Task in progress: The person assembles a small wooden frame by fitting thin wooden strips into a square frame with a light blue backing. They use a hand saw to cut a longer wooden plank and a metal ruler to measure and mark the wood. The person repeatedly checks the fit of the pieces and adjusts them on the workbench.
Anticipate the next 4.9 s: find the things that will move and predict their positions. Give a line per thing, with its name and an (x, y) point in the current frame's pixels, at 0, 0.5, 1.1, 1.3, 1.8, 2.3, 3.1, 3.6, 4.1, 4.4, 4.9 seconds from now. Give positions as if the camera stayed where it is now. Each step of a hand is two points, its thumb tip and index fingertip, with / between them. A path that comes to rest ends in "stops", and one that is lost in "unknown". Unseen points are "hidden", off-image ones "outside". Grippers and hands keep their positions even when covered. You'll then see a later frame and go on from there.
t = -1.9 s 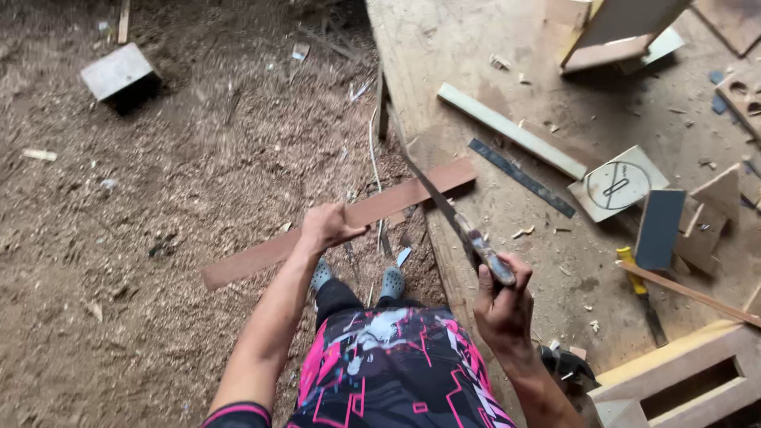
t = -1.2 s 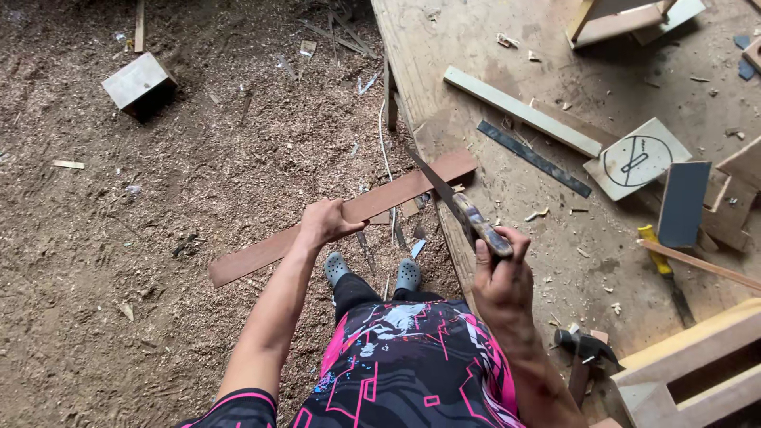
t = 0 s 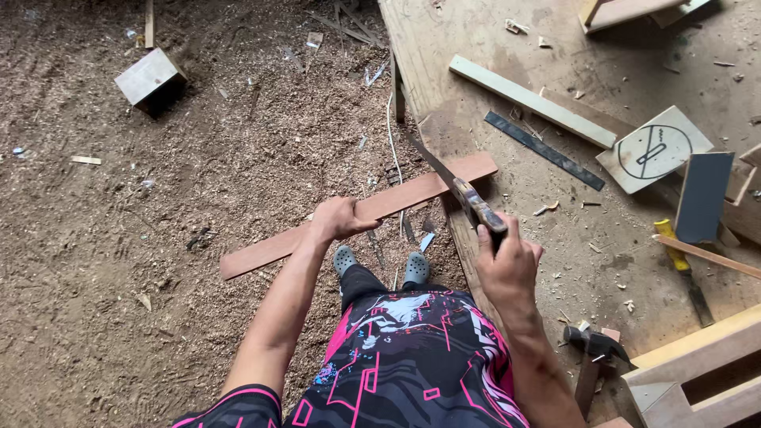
left hand: (376, 225)/(348, 215) (377, 223)/(347, 218) (377, 220)/(351, 217) (378, 218)/(354, 215) (376, 218)/(354, 217) (376, 219)/(357, 218) (377, 218)/(359, 223) stops
right hand: (477, 227)/(490, 214) (476, 232)/(484, 224) (481, 240)/(495, 234) (487, 233)/(501, 241) (491, 229)/(501, 237) (493, 227)/(503, 230) (495, 228)/(505, 237) (493, 218)/(500, 226) (487, 225)/(496, 229) (480, 227)/(488, 233) (492, 227)/(495, 228)

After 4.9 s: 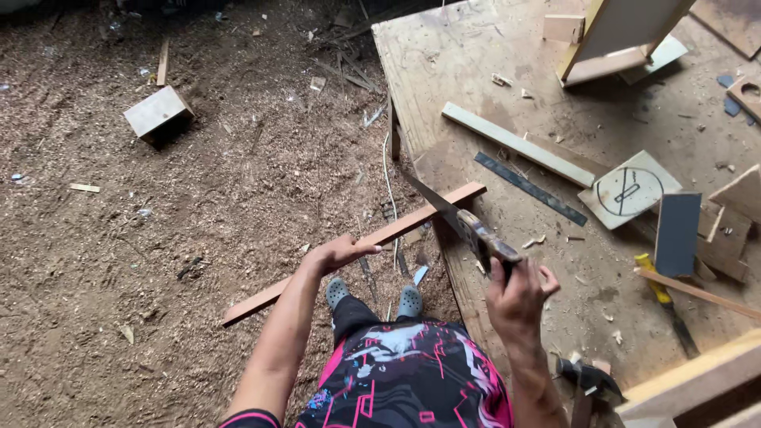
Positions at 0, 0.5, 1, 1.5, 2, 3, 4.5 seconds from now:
long reddish-brown wooden plank: (361, 247) (354, 259) (454, 257) (538, 254) (560, 247) stops
hand saw with wooden handle: (458, 220) (498, 224) (667, 343) (666, 393) (641, 410) (626, 283) outside
pale wooden strip: (518, 145) (518, 145) (518, 145) (518, 145) (518, 145) (491, 237) (536, 307)
left hand: (377, 249)/(354, 257) (382, 270)/(361, 256) (468, 280)/(448, 250) (557, 284)/(548, 250) (602, 220)/(603, 208) (471, 245)/(466, 231) (504, 305)/(504, 284)
right hand: (493, 258)/(494, 259) (574, 303)/(554, 292) (609, 392)/(598, 385) (576, 418)/(572, 412) outside/(537, 422) (585, 391)/(574, 374) outside

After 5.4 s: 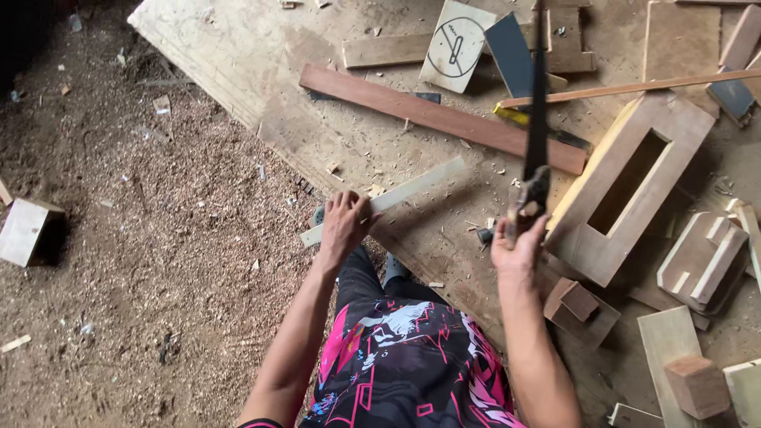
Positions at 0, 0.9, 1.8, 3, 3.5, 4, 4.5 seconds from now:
hand saw with wooden handle: (536, 137) (589, 164) stops
pale wooden strip: (383, 202) (415, 198) (415, 198) (415, 198) (414, 204) (417, 201) (421, 203)
dark metal ruler: (419, 96) (362, 106) (359, 176) (442, 199) (447, 202) (444, 197) (413, 207)
left hand: (381, 219)/(367, 198) (361, 128)/(360, 99) (362, 178)/(364, 177) (427, 211)/(426, 193) (359, 226)/(336, 220) (350, 225)/(336, 219) (346, 224)/(338, 219)
right hand: (548, 216)/(529, 204) (586, 246)/(561, 236) (494, 229)/(499, 229) (504, 193)/(506, 188) (505, 191)/(507, 190) (452, 211)/(459, 192) (399, 241)/(410, 208)

